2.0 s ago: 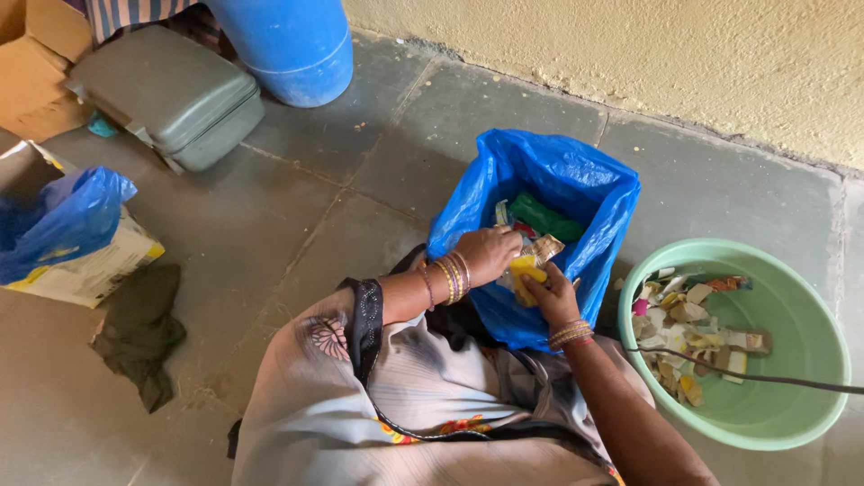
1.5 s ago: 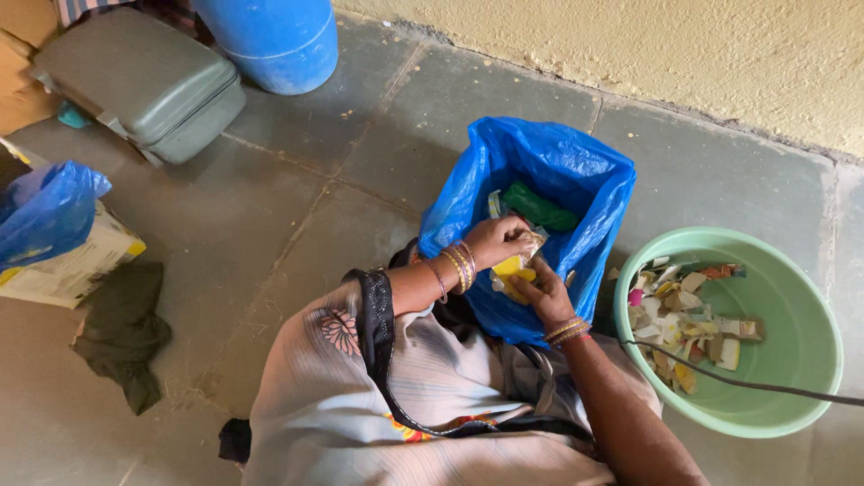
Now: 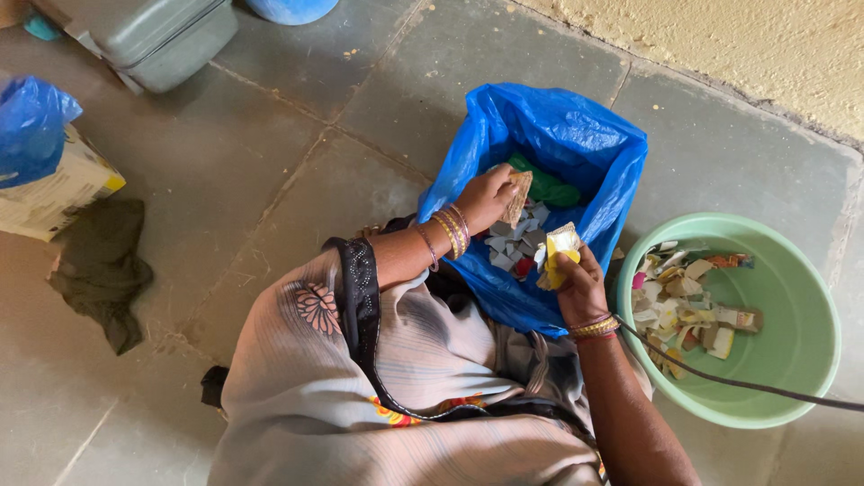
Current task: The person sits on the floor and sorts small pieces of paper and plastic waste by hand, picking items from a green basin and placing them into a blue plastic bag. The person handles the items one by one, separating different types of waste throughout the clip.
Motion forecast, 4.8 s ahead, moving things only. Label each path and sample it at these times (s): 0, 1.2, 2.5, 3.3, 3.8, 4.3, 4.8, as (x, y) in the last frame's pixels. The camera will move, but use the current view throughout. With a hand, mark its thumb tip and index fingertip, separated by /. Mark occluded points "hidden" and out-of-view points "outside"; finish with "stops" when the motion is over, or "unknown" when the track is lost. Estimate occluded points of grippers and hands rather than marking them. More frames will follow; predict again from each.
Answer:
yellow and white cardboard packaging: (559, 254) (549, 262) (553, 252) (562, 261) (553, 258) (579, 253) (554, 252)
left hand: (517, 186)/(516, 174) (541, 213)/(532, 205) (533, 236)/(529, 233) (549, 276)/(528, 269) (531, 263)/(521, 257) (529, 211)/(516, 210) (543, 246)/(529, 238)
right hand: (563, 256)/(560, 236) (544, 266)/(555, 239) (550, 259)/(558, 240) (566, 258)/(579, 227) (567, 258)/(578, 229) (580, 251)/(586, 241) (553, 254)/(557, 243)

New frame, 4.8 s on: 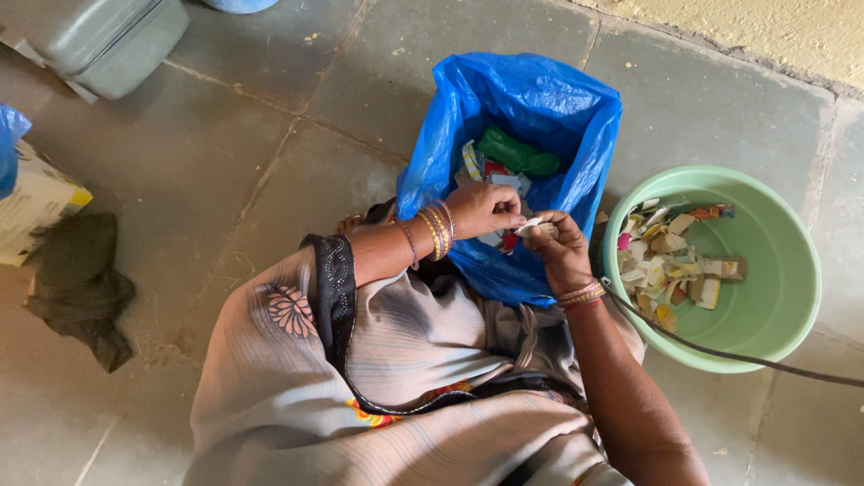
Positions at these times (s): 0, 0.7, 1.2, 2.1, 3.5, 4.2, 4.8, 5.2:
yellow and white cardboard packaging: (536, 227) (524, 239) (610, 244) hidden hidden hidden (568, 221) (560, 215)
torn white cardboard scrap: hidden hidden (509, 241) (499, 251) (491, 246) (499, 234) (507, 210) (501, 193)
black cable: (736, 356) (736, 356) (736, 356) (736, 356) (731, 430) (759, 382) stops
left hand: (524, 221)/(510, 215) (519, 227)/(507, 222) (517, 228)/(503, 224) (507, 236)/(493, 233) (495, 236)/(481, 230) (497, 224)/(486, 222) (502, 199)/(495, 200) (498, 186)/(490, 179)
right hand: (535, 229)/(539, 217) (522, 244)/(521, 229) (596, 243)/(602, 229) (668, 371)/(659, 367) outside (637, 424)/(623, 410) (571, 223)/(569, 213) (560, 227)/(564, 204)

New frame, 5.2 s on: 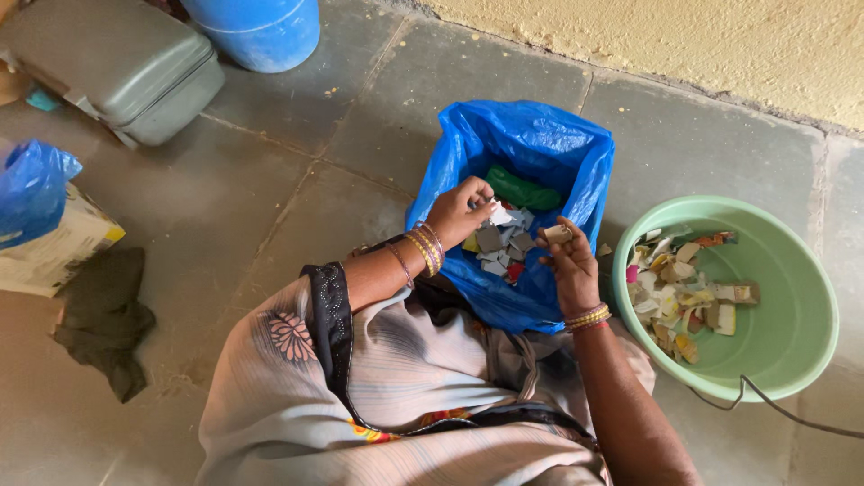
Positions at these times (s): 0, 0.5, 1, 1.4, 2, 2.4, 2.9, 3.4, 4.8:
yellow and white cardboard packaging: (556, 235) (543, 238) (533, 243) (529, 245) (498, 200) hidden hidden hidden hidden
left hand: (496, 206)/(488, 201) (523, 238)/(525, 232) (527, 250)/(520, 243) (522, 246)/(517, 239) (511, 207)/(506, 194) (384, 203)/(381, 198) (391, 253)/(399, 233) (334, 215)/(337, 208) (373, 263)/(380, 247)
right hand: (557, 246)/(559, 224) (546, 247)/(546, 237) (538, 250)/(533, 243) (536, 253)/(530, 247) (486, 315)/(480, 309) (487, 337)/(484, 329) stops

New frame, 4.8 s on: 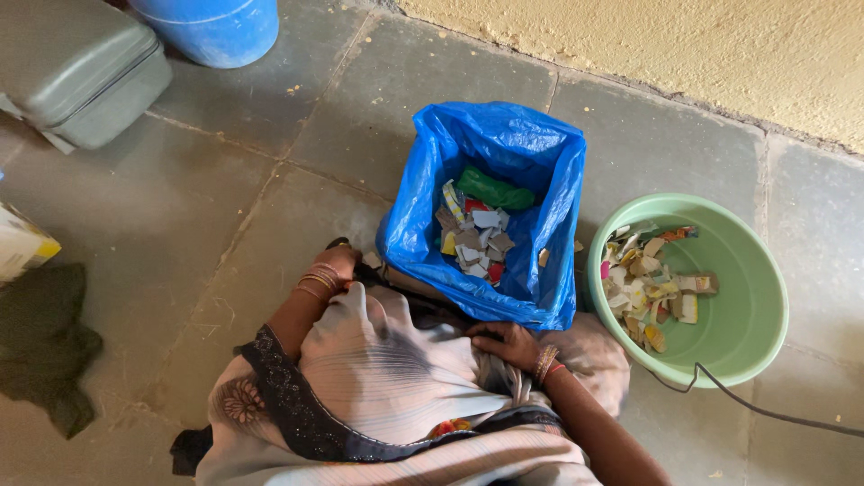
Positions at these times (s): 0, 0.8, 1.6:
left hand: (350, 277)/(357, 260) (317, 277)/(321, 266) (312, 270)/(305, 267)

